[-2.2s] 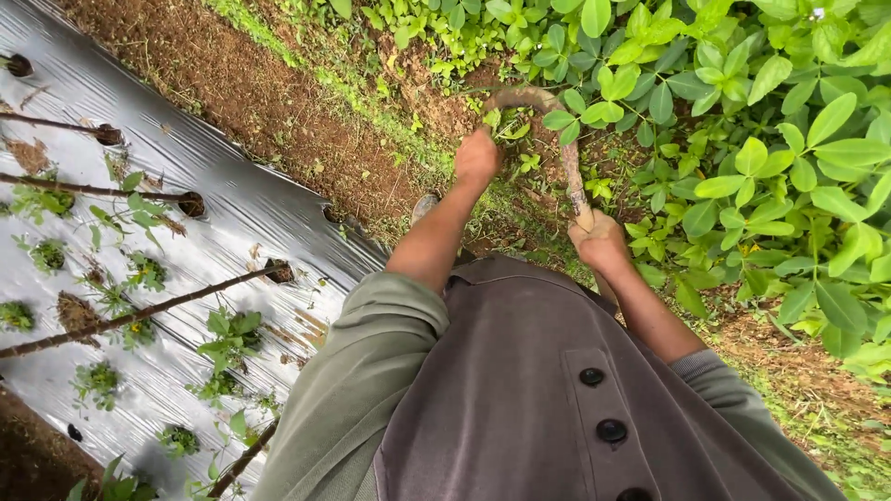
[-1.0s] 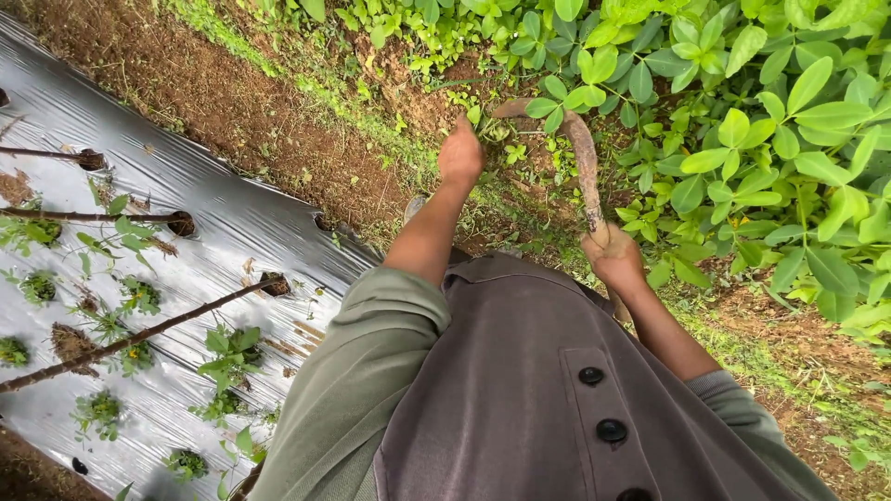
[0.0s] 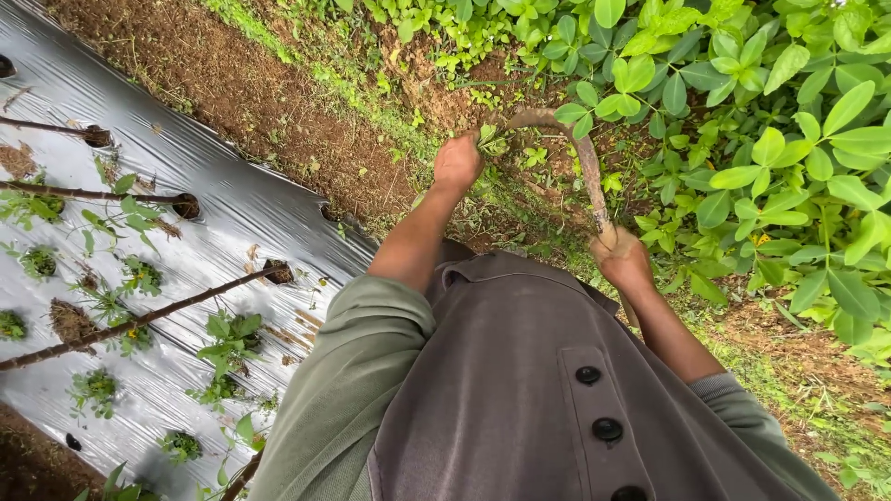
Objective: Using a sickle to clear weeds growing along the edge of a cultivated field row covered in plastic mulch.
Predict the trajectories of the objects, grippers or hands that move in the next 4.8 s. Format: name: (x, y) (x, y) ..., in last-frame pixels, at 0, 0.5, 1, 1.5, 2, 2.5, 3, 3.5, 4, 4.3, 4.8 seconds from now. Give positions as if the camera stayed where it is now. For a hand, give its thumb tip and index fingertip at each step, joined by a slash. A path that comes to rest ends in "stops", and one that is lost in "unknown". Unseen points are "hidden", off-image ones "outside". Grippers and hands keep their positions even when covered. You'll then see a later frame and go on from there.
rusty sickle with wooden handle: (590, 170) (603, 165) (606, 160) (569, 156) (630, 199) (641, 224) (601, 151) (632, 140) (629, 158) (587, 137) (569, 220)
bunch of green weeds: (489, 138) (503, 118) (508, 112) (505, 114) (511, 172) (531, 185) (554, 199) (525, 200) (485, 152) (461, 140) (410, 115)
left hand: (473, 155)/(475, 146) (504, 132)/(491, 131) (499, 126)/(493, 119) (495, 140)/(488, 132) (490, 177)/(492, 159) (503, 196)/(507, 193) (528, 217)/(525, 228) (506, 221)/(524, 195) (504, 119)/(496, 117) (487, 120)/(468, 120) (433, 108)/(458, 69)
right hand: (591, 243)/(596, 247) (585, 240)/(596, 242) (582, 234)/(593, 238) (570, 228)/(579, 229) (600, 270)/(606, 281) (603, 288)/(605, 316) (561, 219)/(576, 198) (530, 205)/(540, 198) (491, 165)/(492, 166) (464, 157)/(463, 159) (496, 234)/(497, 248)

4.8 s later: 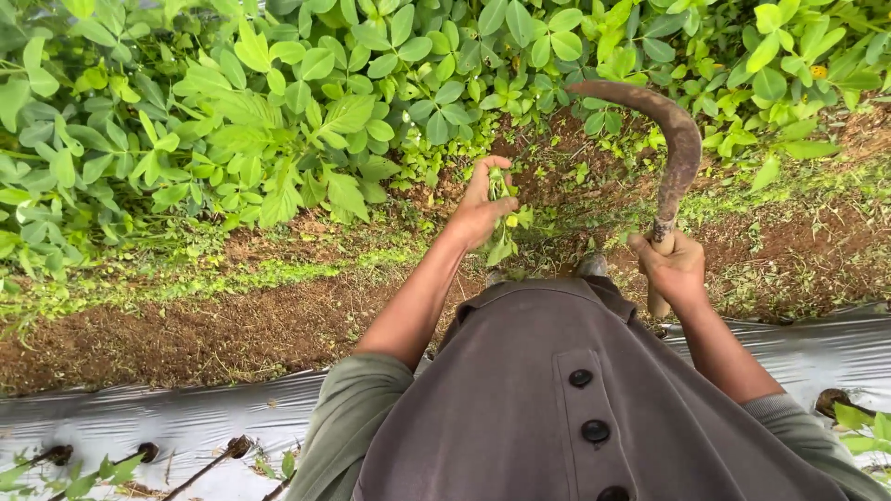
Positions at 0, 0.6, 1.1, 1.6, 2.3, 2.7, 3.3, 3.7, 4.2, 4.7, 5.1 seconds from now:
rusty sickle with wooden handle: (677, 178) (682, 211) (707, 223) (668, 216) (630, 125) (615, 147) (605, 121) (613, 164) (601, 145) (611, 138) (592, 139)
bunch of green weeds: (501, 216) (526, 200) (562, 181) (523, 188) (467, 197) (489, 194) (508, 190) hidden hidden hidden hidden
left hand: (513, 198)/(509, 161) (542, 183)/(549, 148) (582, 186)/(575, 181) (568, 179)/(548, 179) (485, 202)/(479, 198) (507, 196)/(500, 195) (529, 196)/(521, 195) (531, 177)/(524, 175) (560, 113)/(561, 105) (533, 128)/(549, 79) (531, 139)/(534, 115)
right hand: (630, 238)/(641, 246) (652, 270)/(667, 280) (674, 280)/(686, 293) (637, 276)/(648, 289) (610, 200)/(624, 208) (607, 217)/(621, 225) (608, 193)/(623, 198) (607, 227)/(617, 235) (606, 210)/(618, 218) (601, 216)/(620, 214) (623, 197)/(635, 193)

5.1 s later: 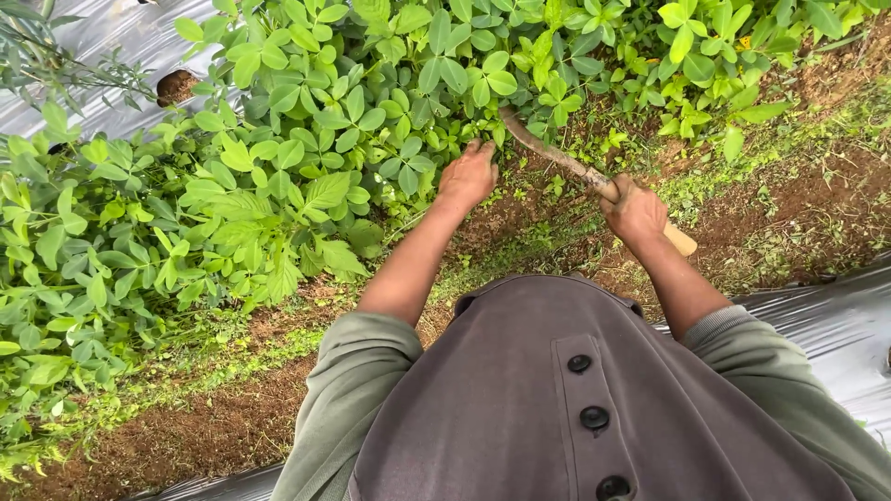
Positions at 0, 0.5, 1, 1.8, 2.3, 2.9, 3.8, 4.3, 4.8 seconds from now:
rusty sickle with wooden handle: (557, 156) (553, 158) (558, 148) (611, 108) (651, 124) (585, 172) (599, 203) (546, 175) (539, 178)
left hand: (495, 172)/(494, 150) (496, 208)/(496, 192) (499, 210)/(498, 196) (502, 209)/(502, 196) (507, 205)/(510, 193) (516, 213)/(515, 200) (476, 146)/(488, 117) (460, 168)/(488, 128) (464, 136)/(477, 123)
right hand: (601, 202)/(612, 195) (621, 193)/(624, 183) (617, 189)/(622, 176) (608, 185)/(618, 186) (621, 197)/(627, 204) (601, 235)/(606, 231) (595, 264)/(597, 267) (525, 231)/(529, 237) (522, 235)/(526, 240)

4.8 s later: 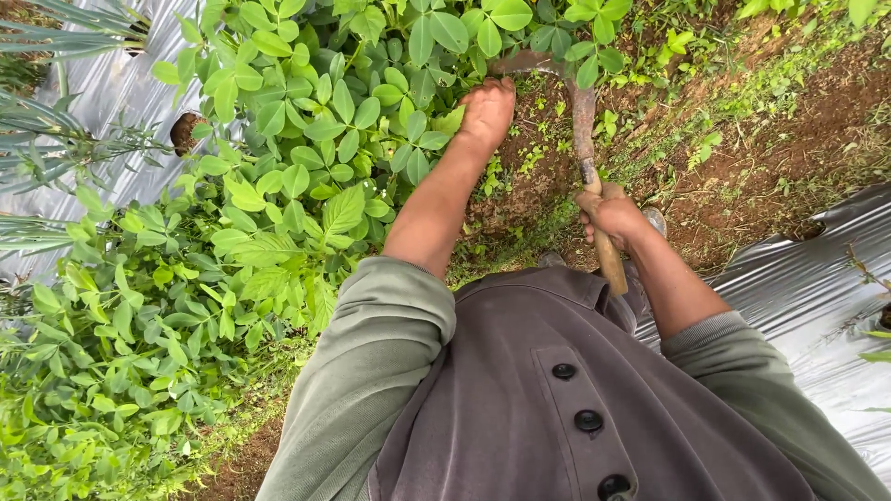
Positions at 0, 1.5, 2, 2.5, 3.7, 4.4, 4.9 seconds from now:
rusty sickle with wooden handle: (583, 122) (577, 112) (558, 101) (590, 132) (563, 122) (606, 148) (628, 153)
bunch of green weeds: hidden hidden hidden hidden hidden (447, 178) (458, 216)
left hand: (483, 99)/(494, 77) (473, 97)/(486, 55) (502, 74)/(472, 69) (472, 100)/(471, 117) (475, 102)/(470, 89) (498, 153)/(505, 151) (513, 214)/(518, 209)
right hand: (577, 196)/(582, 200) (567, 187)/(567, 182) (555, 178)/(555, 176) (575, 205)/(581, 203) (559, 192)/(561, 193) (604, 221)/(605, 218) (624, 228)/(627, 230)

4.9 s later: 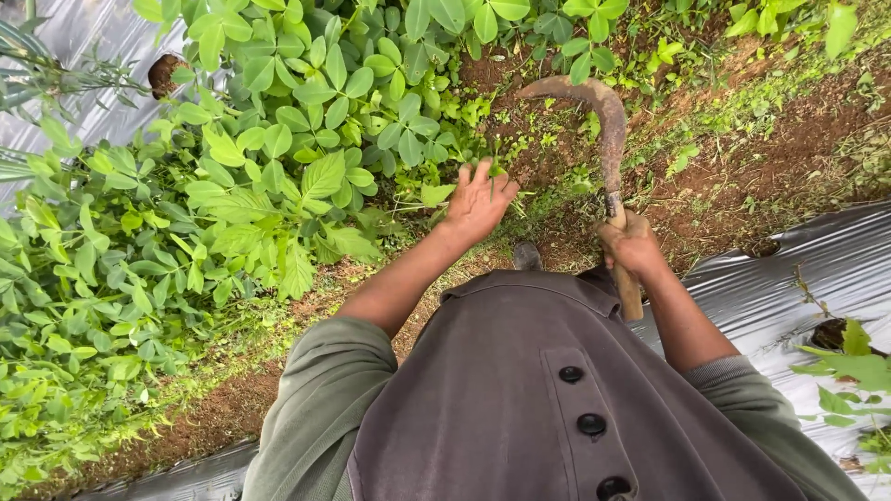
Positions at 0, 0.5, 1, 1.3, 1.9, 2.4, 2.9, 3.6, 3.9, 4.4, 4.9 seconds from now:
rusty sickle with wooden handle: (613, 153) (611, 121) (607, 115) (643, 129) (575, 114) (583, 118) (591, 113) (627, 99) (630, 90) (661, 94) (830, 67)
bunch of green weeds: (443, 195) (452, 167) (455, 151) (462, 184) (469, 218) (524, 232) (494, 217) (497, 211) (508, 184) (544, 184) (610, 179)
left hand: (497, 200)/(502, 195) (494, 131)/(509, 106) (495, 103)/(501, 105) (519, 143)/(519, 142) (510, 178)/(504, 173) (510, 223)/(519, 206) (498, 230)/(492, 206) (514, 193)/(518, 198) (520, 166)/(528, 128) (532, 137)/(538, 119) (607, 143)/(621, 116)
right hand: (600, 226)/(602, 227) (608, 194)/(610, 196) (619, 183)/(621, 183) (672, 196)/(673, 197) (600, 180)/(604, 182) (608, 182)/(610, 187) (612, 187)/(622, 192) (557, 210)/(561, 210) (544, 215)/(553, 210) (561, 210)/(574, 215) (662, 189)/(670, 196)

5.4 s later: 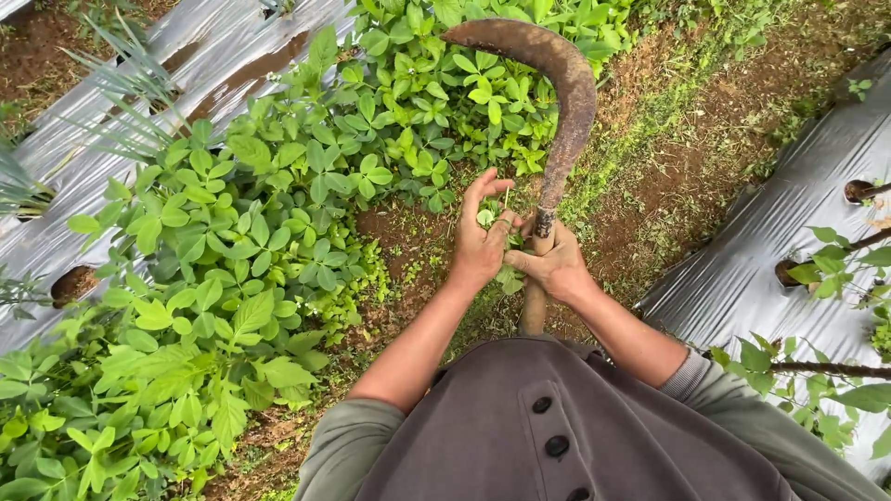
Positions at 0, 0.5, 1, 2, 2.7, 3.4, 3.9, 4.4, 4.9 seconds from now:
rusty sickle with wooden handle: (564, 156) (548, 155) (544, 149) (500, 152) (483, 167) (500, 149) (485, 154) (502, 164) (558, 163)
bunch of green weeds: (501, 244) (502, 246) (505, 248) (493, 257) (487, 255) (468, 240) (456, 226) (452, 225) (476, 210)
left hand: (507, 212)/(495, 172) (490, 199)/(491, 186) (496, 224)/(516, 211) (517, 264)/(497, 234) (488, 276)/(496, 244) (463, 236)/(464, 222) (474, 228)/(461, 224) (465, 219)/(450, 211) (471, 181)/(457, 173)
right hand: (507, 254)/(524, 234) (497, 253)/(510, 230) (502, 244)/(510, 238) (489, 252)/(494, 241) (489, 262)/(495, 252) (489, 242)/(490, 238) (475, 246)/(479, 245) (485, 250)/(487, 243) (521, 245)/(527, 242)

